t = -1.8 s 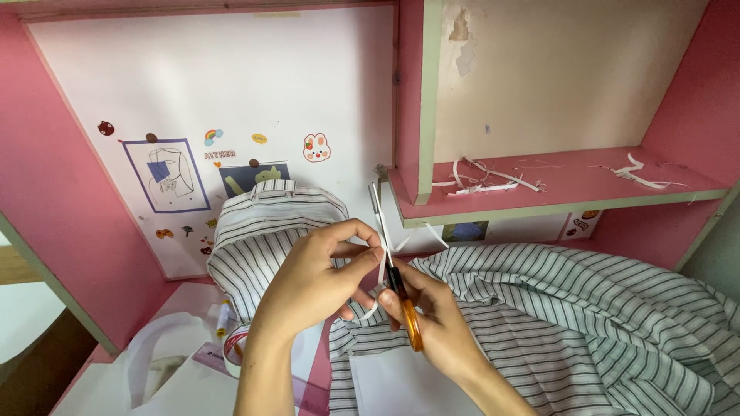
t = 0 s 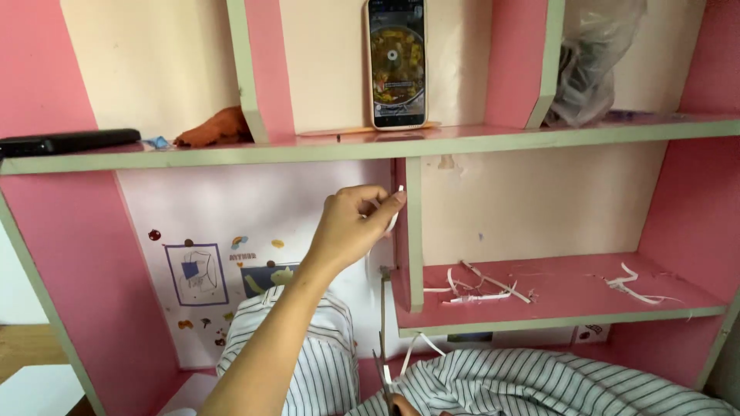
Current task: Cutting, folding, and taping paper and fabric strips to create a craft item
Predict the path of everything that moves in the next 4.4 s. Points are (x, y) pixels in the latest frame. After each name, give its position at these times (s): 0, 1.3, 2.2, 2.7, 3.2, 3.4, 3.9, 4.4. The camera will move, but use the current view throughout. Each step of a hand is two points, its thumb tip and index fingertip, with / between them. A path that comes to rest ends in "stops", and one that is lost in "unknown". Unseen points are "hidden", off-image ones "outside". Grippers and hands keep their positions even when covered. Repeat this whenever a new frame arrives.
orange-handled scissors: (387, 391) outside (511, 413) outside stops
thin white tape strip: (395, 214) (392, 255) (392, 255) (392, 255) (392, 255) (392, 255) (392, 255) hidden
thin white tape strip: (410, 347) (403, 357) (384, 384) (303, 346) (274, 353) (196, 354) outside outside
left hand: (401, 199)/(392, 222) (368, 390)/(386, 364) (367, 382)/(366, 374) (285, 345)/(291, 345) (210, 338)/(222, 346) (160, 342)/(200, 348) outside outside
right hand: (394, 395)/(414, 392) outside/(386, 401) outside/(510, 394) outside outside outside outside outside

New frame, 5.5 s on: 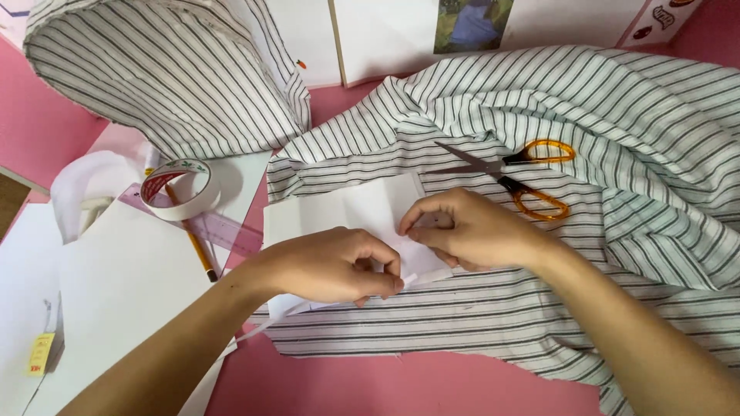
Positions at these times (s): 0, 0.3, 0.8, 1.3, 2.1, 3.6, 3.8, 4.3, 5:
creased white paper rectangle: (353, 231) (358, 234) (353, 242) (347, 243) (351, 242) (339, 238) (339, 239) (338, 239) (342, 234)
thin white tape strip: (289, 312) (305, 307) (308, 288) (313, 287) (340, 266) (324, 271) (324, 270) stops
small white tape scrap: hidden hidden hidden hidden hidden hidden hidden (407, 273) (456, 250)
left hand: (394, 289)/(385, 303) (416, 283)/(400, 294) (392, 285)/(378, 255) (389, 287)/(376, 247) (366, 303)/(358, 263) (351, 305)/(347, 265) (349, 306)/(346, 266) (350, 303)/(347, 262) (356, 312)/(342, 268)
right hand: (416, 235)/(402, 239) (436, 236)/(425, 235) (424, 281)/(408, 276) (423, 283)/(416, 279) (411, 261)/(414, 270) (416, 274)/(418, 276) (415, 275)/(417, 278) (415, 279)/(428, 283) (464, 243)/(457, 246)

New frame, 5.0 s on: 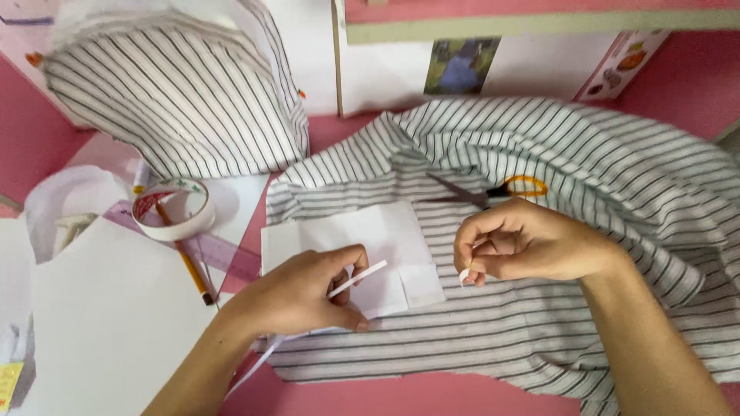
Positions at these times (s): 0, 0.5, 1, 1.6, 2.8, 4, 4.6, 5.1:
creased white paper rectangle: (353, 260) (354, 267) (356, 255) (356, 255) (364, 268) (364, 276) stops
thin white tape strip: (338, 290) (345, 295) (333, 309) (339, 326) (356, 317) (375, 327) (369, 325) (366, 325)
small white tape scrap: (464, 276) outside hidden hidden hidden hidden hidden hidden
left hand: (368, 335)/(352, 293) (350, 322)/(354, 293) (387, 273)/(369, 291) (435, 300)/(423, 311) (431, 303)/(418, 316) (449, 311)/(404, 324) (382, 321)/(367, 319) (381, 317)/(365, 326)
right hand: (470, 271)/(464, 273) outside (536, 100)/(524, 92) (452, 288)/(433, 279) (453, 292)/(435, 286) (438, 305)/(450, 301) (448, 302)/(421, 279) (443, 307)/(403, 305)

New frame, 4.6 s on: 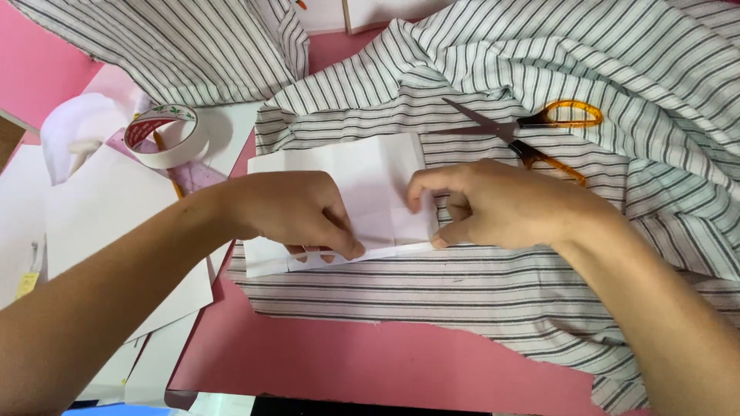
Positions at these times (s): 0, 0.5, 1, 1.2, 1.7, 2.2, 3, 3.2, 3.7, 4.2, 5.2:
creased white paper rectangle: (345, 203) (339, 201) (336, 203) (334, 202) (330, 205) (325, 204) (322, 195) (325, 197) (327, 204) (325, 204) (315, 205)
thin white tape strip: (345, 258) (342, 258) (356, 257) (349, 257) (341, 258) (335, 259) (334, 255) (343, 255) (325, 256) (315, 259) (296, 262)
left hand: (356, 253)/(348, 252) (356, 249)/(343, 259) (349, 258)/(334, 270) (344, 259)/(321, 265) (335, 256)/(315, 250) (333, 256)/(301, 249) (339, 245)/(324, 256) (342, 233)/(322, 258) (264, 265)/(291, 243) (246, 264)/(257, 247) (260, 263)/(259, 252)
right hand: (440, 239)/(412, 212) (432, 245)/(390, 240) (425, 245)/(392, 239) (426, 246)/(393, 239) (422, 249)/(393, 243) (378, 255)/(400, 206) (353, 254)/(356, 226) (351, 253)/(355, 229) (354, 256)/(354, 228) (333, 261)/(352, 230) (302, 262)/(339, 222)

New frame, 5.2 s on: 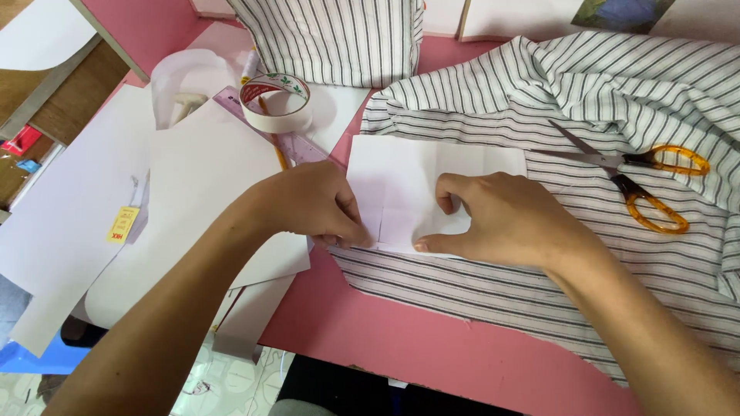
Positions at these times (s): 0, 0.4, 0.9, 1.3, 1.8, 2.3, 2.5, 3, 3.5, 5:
orange-handled scissors: (612, 164) (612, 164) (612, 164) (612, 164) (612, 164) (612, 164) (612, 164) (632, 181) (629, 148) (589, 199)
creased white paper rectangle: (434, 199) (435, 199) (430, 200) (432, 194) (469, 154) (474, 119) (437, 157) (412, 171) (405, 161) (413, 169)
thin white tape strip: (405, 250) (404, 251) (412, 252) (407, 248) (426, 172) (602, 139) (514, 188) (483, 202) (461, 191) (481, 204)
left hand: (371, 243)/(362, 232) (354, 243)/(334, 237) (342, 203)/(331, 196) (361, 174)/(350, 187) (363, 163)/(385, 235) (455, 90)/(458, 82) (444, 102)/(449, 89) (423, 122)/(442, 84) (401, 110)/(413, 85) (415, 119)/(434, 88)
right hand: (418, 251)/(454, 220) (409, 253)/(453, 222) (423, 238)/(455, 216) (399, 266)/(408, 195) (478, 165)/(455, 146) (605, 107)/(593, 77) (630, 136)/(608, 127) (663, 224)/(655, 163) (718, 171)/(644, 129) (618, 223)/(570, 182)

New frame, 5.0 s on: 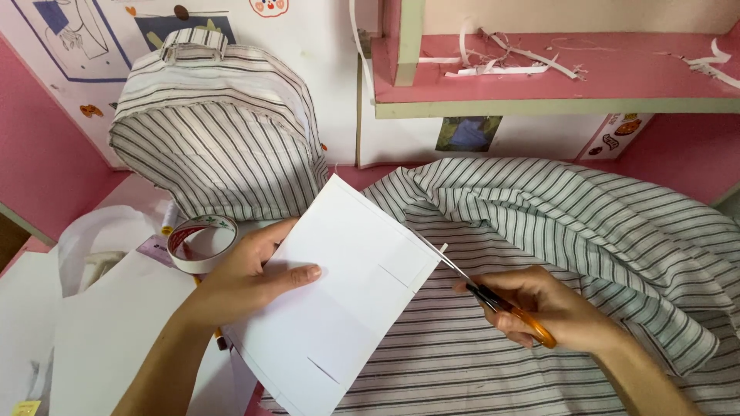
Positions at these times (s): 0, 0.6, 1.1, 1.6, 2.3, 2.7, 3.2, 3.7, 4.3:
orange-handled scissors: (479, 290) (457, 281) (425, 310) (423, 310) (425, 286) (419, 286) (421, 286) (431, 279) (477, 232)
creased white paper rectangle: (333, 295) (356, 334) (365, 315) stops
thin white tape strip: (388, 330) (406, 371) (393, 384) stops
small white tape scrap: (444, 247) (427, 260) (425, 305) (386, 299) (565, 49) hidden hidden hidden hidden
left hand: (320, 271)/(333, 236) (352, 278)/(347, 241) (385, 293)/(383, 295) (380, 296)/(381, 295) (543, 52)/(546, 60) (476, 56)/(500, 58) (477, 76)/(498, 82) (502, 59)/(542, 31) (352, 249)/(341, 259)
right hand: (491, 323)/(455, 289) (469, 319)/(460, 261) (441, 341)/(428, 287) (440, 341)/(431, 288) (445, 321)/(439, 269) (446, 321)/(440, 270) (454, 323)/(441, 272) (458, 307)/(456, 256) (489, 265)/(494, 221)

